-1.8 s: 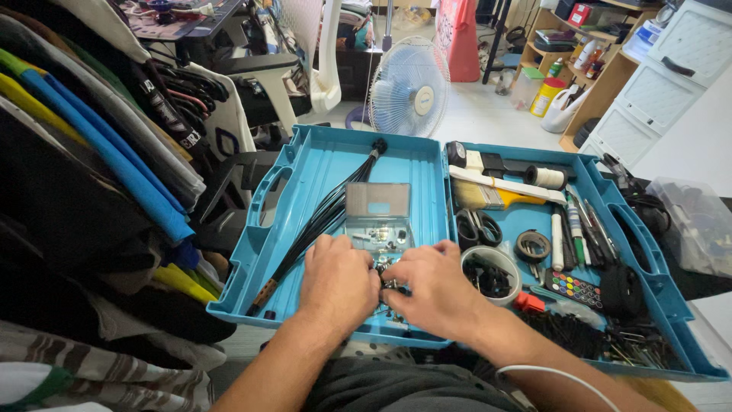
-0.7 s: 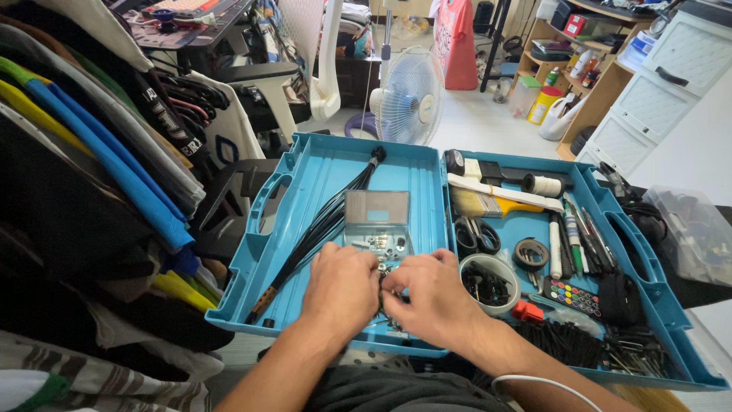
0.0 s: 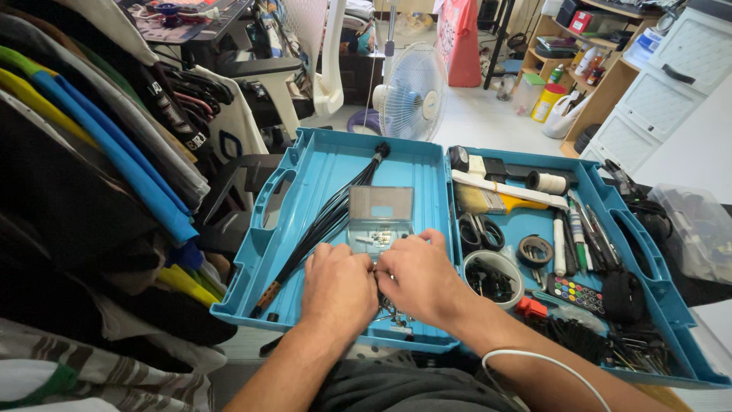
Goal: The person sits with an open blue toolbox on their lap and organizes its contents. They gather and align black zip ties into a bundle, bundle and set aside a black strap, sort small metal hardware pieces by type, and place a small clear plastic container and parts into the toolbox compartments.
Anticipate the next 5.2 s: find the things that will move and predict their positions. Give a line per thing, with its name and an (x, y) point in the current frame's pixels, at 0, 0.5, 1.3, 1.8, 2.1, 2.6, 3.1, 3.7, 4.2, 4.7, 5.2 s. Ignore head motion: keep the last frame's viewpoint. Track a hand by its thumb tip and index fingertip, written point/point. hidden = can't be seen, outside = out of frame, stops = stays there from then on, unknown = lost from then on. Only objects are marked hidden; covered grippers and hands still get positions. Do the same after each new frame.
bunch of small metal hardware pieces: (376, 272) (381, 271) (384, 257) (385, 227) (385, 289) (385, 289) (380, 271) (385, 234) (387, 223) (389, 283) (389, 283)
left hand: (369, 274)/(370, 273) (379, 279)/(379, 271) (380, 256)/(374, 260) (383, 226)/(376, 224) (372, 234)/(367, 230) (368, 274)/(369, 269) (363, 275)/(368, 265) (380, 234)/(377, 233) (377, 223)/(381, 221) (368, 283)/(371, 271) (373, 282)/(377, 270)
right hand: (385, 277)/(389, 280) (388, 273)/(387, 274) (386, 270)/(386, 257) (391, 236)/(390, 224) (389, 244)/(392, 224) (389, 280)/(389, 278) (386, 277)/(389, 272) (387, 243)/(392, 237) (393, 227)/(393, 219) (398, 290)/(392, 275) (393, 288)/(393, 282)

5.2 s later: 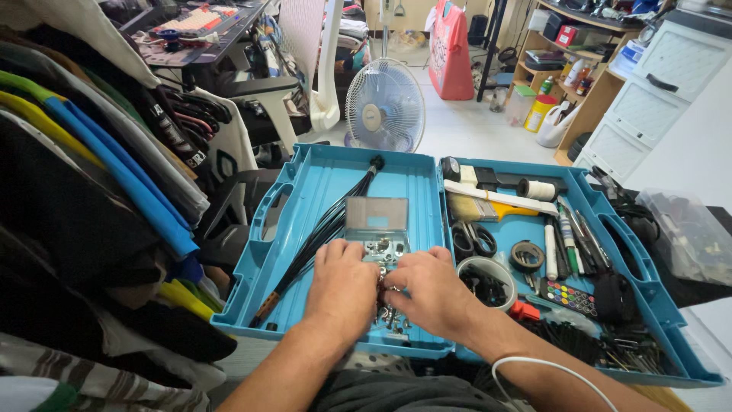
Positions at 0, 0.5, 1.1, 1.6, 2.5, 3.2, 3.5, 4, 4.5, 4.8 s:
bunch of small metal hardware pieces: (383, 292) (379, 281) (379, 284) (378, 269) (386, 300) (386, 300) (381, 285) (383, 259) (388, 243) (385, 301)
left hand: (370, 295)/(374, 283) (372, 291)/(372, 282) (371, 292)/(365, 286) (373, 276)/(372, 270) (374, 245)/(374, 238) (373, 293)/(373, 285) (374, 291)/(377, 282) (380, 265)/(377, 260) (385, 244)/(376, 246) (379, 243)/(373, 239)
right hand: (390, 301)/(389, 294) (389, 295)/(390, 294) (388, 295)/(390, 295) (385, 276)/(385, 270) (390, 251)/(391, 235) (389, 297)/(391, 297) (390, 297)/(391, 296) (390, 272)/(390, 261) (396, 254)/(393, 245) (390, 245)/(392, 235)

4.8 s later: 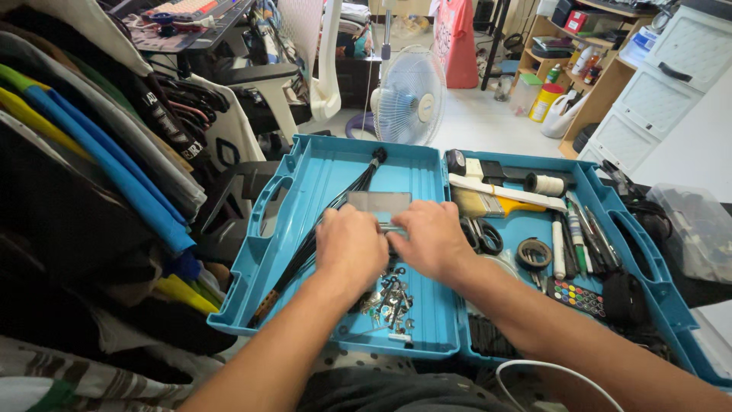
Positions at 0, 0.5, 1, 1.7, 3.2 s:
bunch of small metal hardware pieces: (387, 298) (387, 298) (387, 283) (390, 231) (387, 300)
left hand: (382, 238)/(375, 233) (373, 279)/(373, 278) (367, 280)/(369, 278) (385, 236)/(385, 233) (375, 287)/(382, 277)
right hand: (393, 239)/(395, 229) (394, 297)/(403, 292) (396, 291)/(402, 294) (398, 240)/(400, 233) (387, 281)/(391, 279)

